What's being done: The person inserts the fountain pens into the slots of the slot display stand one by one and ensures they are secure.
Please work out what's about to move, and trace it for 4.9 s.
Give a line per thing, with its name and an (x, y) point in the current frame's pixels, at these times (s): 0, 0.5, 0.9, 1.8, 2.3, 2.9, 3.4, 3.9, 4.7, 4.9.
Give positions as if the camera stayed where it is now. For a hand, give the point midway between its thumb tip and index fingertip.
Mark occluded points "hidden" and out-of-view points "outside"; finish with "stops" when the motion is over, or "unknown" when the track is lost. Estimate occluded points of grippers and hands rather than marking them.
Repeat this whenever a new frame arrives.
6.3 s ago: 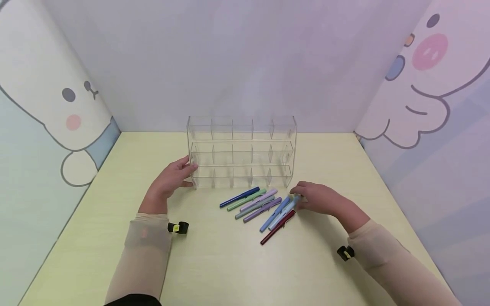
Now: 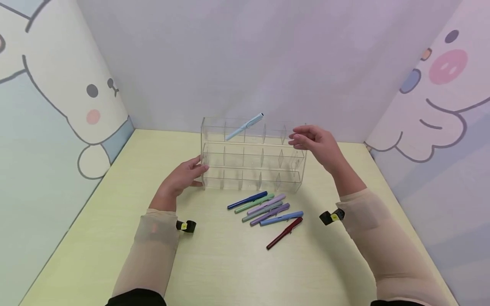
medium blue fountain pen: (282, 218) (282, 218) (282, 218) (282, 218) (281, 218) (281, 217) (283, 214) (287, 204) (296, 161) (297, 146)
right hand: (295, 134) (300, 155) (302, 171) (298, 207) (294, 218) (295, 219) (297, 213) (301, 198) (314, 155) (316, 140)

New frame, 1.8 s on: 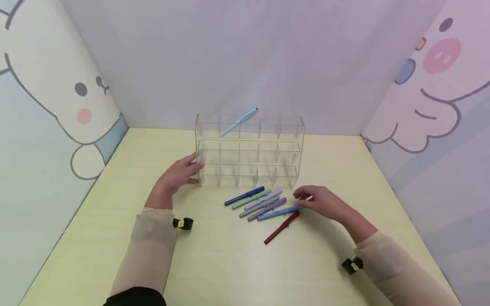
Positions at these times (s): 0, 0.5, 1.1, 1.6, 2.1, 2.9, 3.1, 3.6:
medium blue fountain pen: (279, 213) (278, 213) (279, 212) (280, 209) (284, 199) (291, 156) (293, 141) (290, 117)
right hand: (295, 202) (292, 212) (292, 214) (294, 208) (298, 193) (310, 149) (312, 134) (308, 109)

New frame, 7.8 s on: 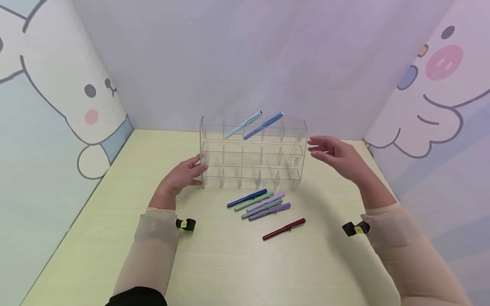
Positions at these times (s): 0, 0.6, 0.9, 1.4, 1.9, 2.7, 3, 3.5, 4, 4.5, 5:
dark red fountain pen: (284, 229) (284, 229) (284, 229) (284, 229) (284, 229) (284, 229) (282, 226) (288, 211) (299, 173) (310, 132) (307, 117)
right hand: (313, 147) (308, 176) (303, 193) (296, 218) (294, 225) (296, 228) (296, 221) (301, 206) (315, 167) (332, 125) (327, 108)

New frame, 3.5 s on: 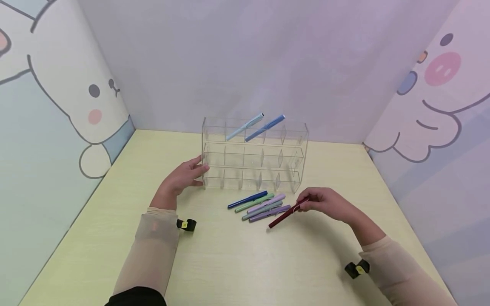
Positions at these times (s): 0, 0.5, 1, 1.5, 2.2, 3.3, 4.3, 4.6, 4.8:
dark red fountain pen: (289, 212) (300, 174) (311, 134) (308, 119) (291, 128) (285, 130) stops
right hand: (301, 207) (315, 169) (333, 127) (328, 111) (308, 120) (297, 121) (300, 119) (313, 111) (321, 111)

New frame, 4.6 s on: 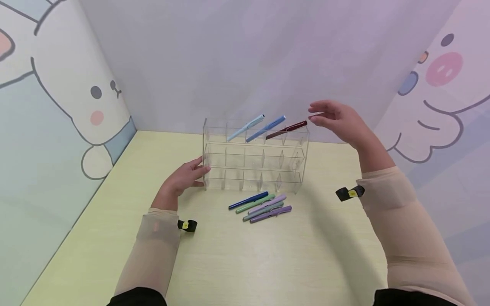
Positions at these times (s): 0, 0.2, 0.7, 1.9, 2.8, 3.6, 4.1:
right hand: (314, 111) (322, 112) (328, 136) (288, 208) (284, 214) (285, 208) (284, 202)

